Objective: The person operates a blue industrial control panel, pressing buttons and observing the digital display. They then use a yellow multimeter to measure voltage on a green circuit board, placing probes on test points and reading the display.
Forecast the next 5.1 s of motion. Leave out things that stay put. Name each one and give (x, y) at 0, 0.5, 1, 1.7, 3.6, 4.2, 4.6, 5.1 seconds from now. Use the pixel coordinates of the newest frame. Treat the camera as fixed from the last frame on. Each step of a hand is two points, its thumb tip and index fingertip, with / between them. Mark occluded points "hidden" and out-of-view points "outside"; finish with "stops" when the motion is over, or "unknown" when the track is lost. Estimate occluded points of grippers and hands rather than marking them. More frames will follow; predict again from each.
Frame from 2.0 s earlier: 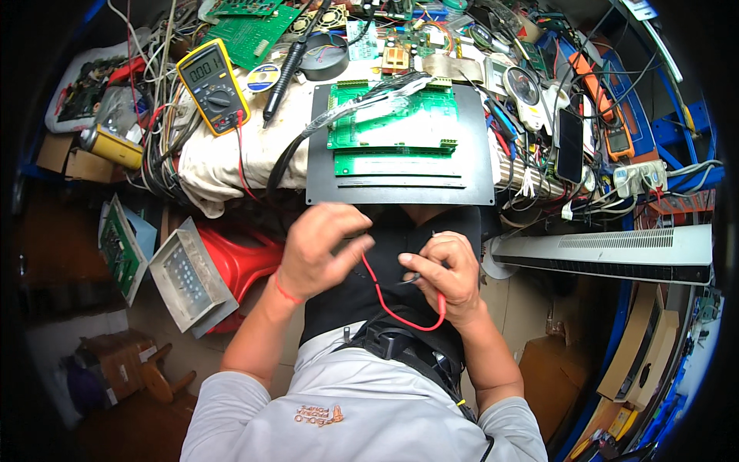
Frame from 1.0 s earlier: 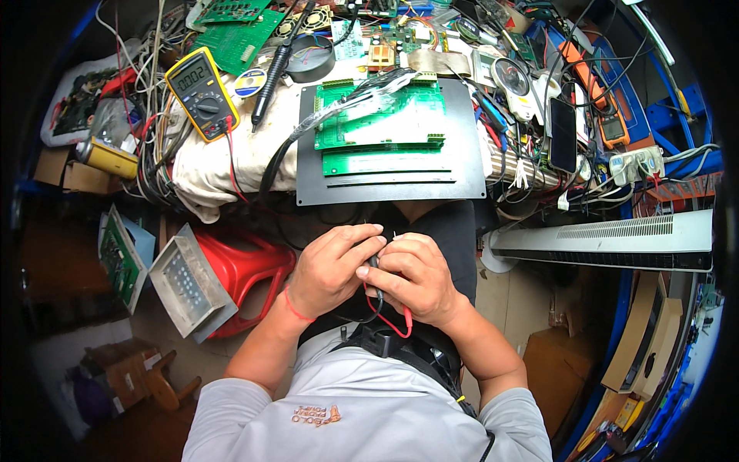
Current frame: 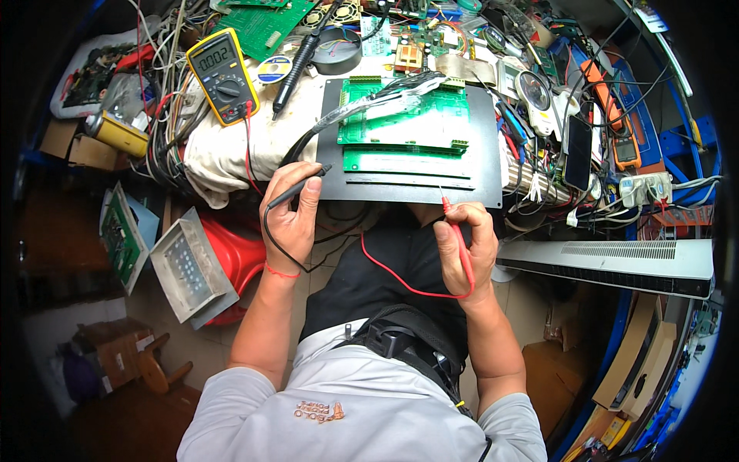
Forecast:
red multimeter probe with lead: (455, 229) (440, 233) (407, 250) (508, 262) (474, 290) stops
black multimeter probe with lead: (297, 188) (315, 218) (397, 276) (501, 248) (476, 286) stops
black and blue screwdriver: (514, 124) (514, 124) (514, 124) (514, 124) (576, 228) (547, 167) (515, 160) (382, 109)
left hand: (317, 178)/(315, 168) (342, 207)/(343, 198) (389, 255)/(389, 235) (371, 276)/(368, 268) (217, 76)/(219, 69) (221, 70)/(223, 63) (220, 69)/(223, 60) (164, 109)/(162, 101)
right hand: (431, 225)/(450, 209) (417, 237)/(428, 214) (390, 271)/(395, 254) (504, 260)/(505, 250) (579, 247)/(581, 238) (562, 201)/(569, 174) (540, 195)/(550, 166) (388, 131)/(391, 78)

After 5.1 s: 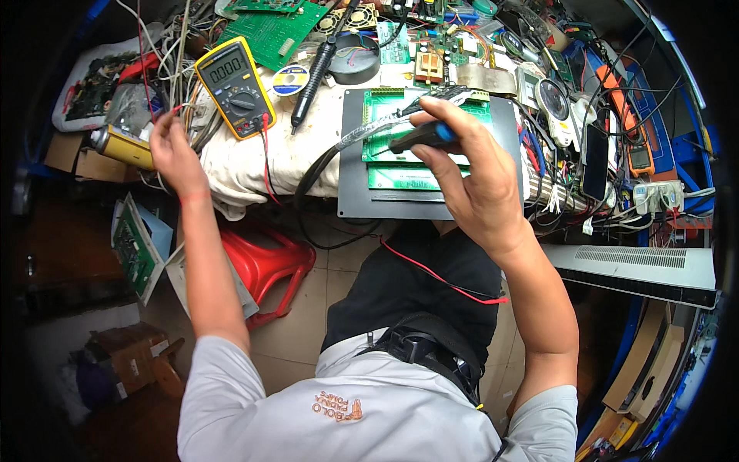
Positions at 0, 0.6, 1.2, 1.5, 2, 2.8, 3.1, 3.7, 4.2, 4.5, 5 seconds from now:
black and blue screwdriver: (418, 137) (379, 132) (324, 113) (332, 100) (332, 97) (342, 108) (344, 94) (322, 108) (329, 105) (415, 75) (550, 90)
left hand: (174, 122)/(171, 114) (351, 166)/(342, 134) (340, 200)/(358, 202) (345, 200)/(356, 206) (350, 142)/(355, 130) (355, 139)/(350, 136) (354, 153)/(349, 153) (353, 158)/(347, 156) (344, 157)/(338, 156) (349, 154)/(344, 151) (351, 156)/(347, 151)
right hand: (418, 153)/(424, 101) (379, 146)/(366, 102) (322, 128)/(296, 90) (327, 104)/(309, 74) (336, 102)/(311, 76) (319, 115)/(305, 76) (327, 108)/(308, 73) (302, 123)/(297, 93) (311, 122)/(301, 77) (415, 100)/(400, 54) (536, 82)/(550, 57)

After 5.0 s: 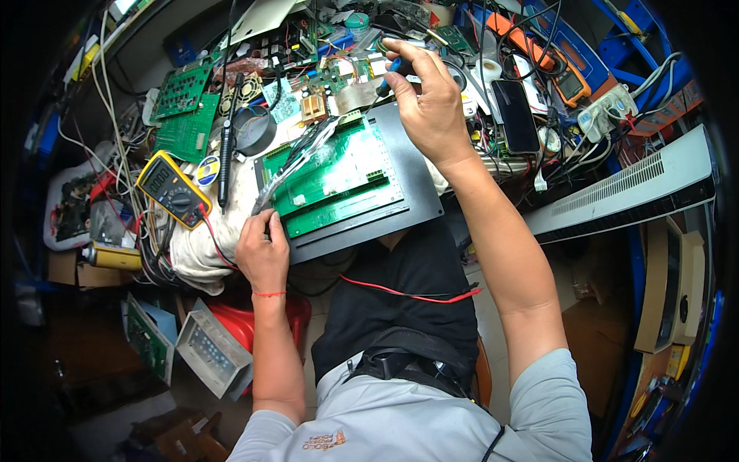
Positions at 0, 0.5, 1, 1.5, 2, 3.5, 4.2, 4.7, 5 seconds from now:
black and blue screwdriver: (390, 79) (378, 77) (333, 66) (347, 76) (352, 76) (342, 62) stops
left hand: (274, 215)/(270, 212) (272, 211)/(269, 213) (274, 209)/(269, 212) (247, 204)/(256, 206) (237, 206)/(247, 205) (356, 113)/(358, 111) (362, 103)/(357, 103) (360, 105)/(354, 105) (360, 110)/(356, 111)
right hand: (389, 76)/(386, 45) (365, 76)/(366, 43) (326, 41)/(320, 45) (326, 34)/(324, 55) (329, 34)/(321, 52) (328, 65)/(312, 42) (326, 64)/(321, 34) (327, 68)/(325, 37) (331, 64)/(325, 34)

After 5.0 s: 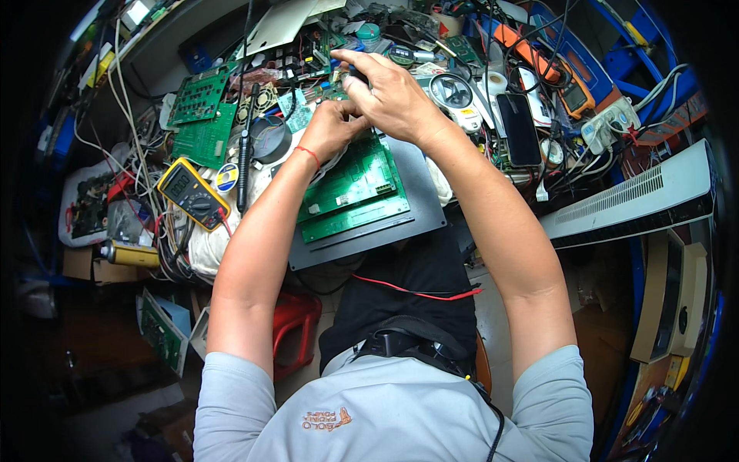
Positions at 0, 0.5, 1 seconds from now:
black and blue screwdriver: (351, 79) (374, 90) (447, 87)
left hand: (371, 123)/(367, 122) (377, 134)/(371, 129) (382, 109)/(375, 115)
right hand: (344, 82)/(337, 52) (372, 83)/(357, 59) (472, 81)/(477, 52)

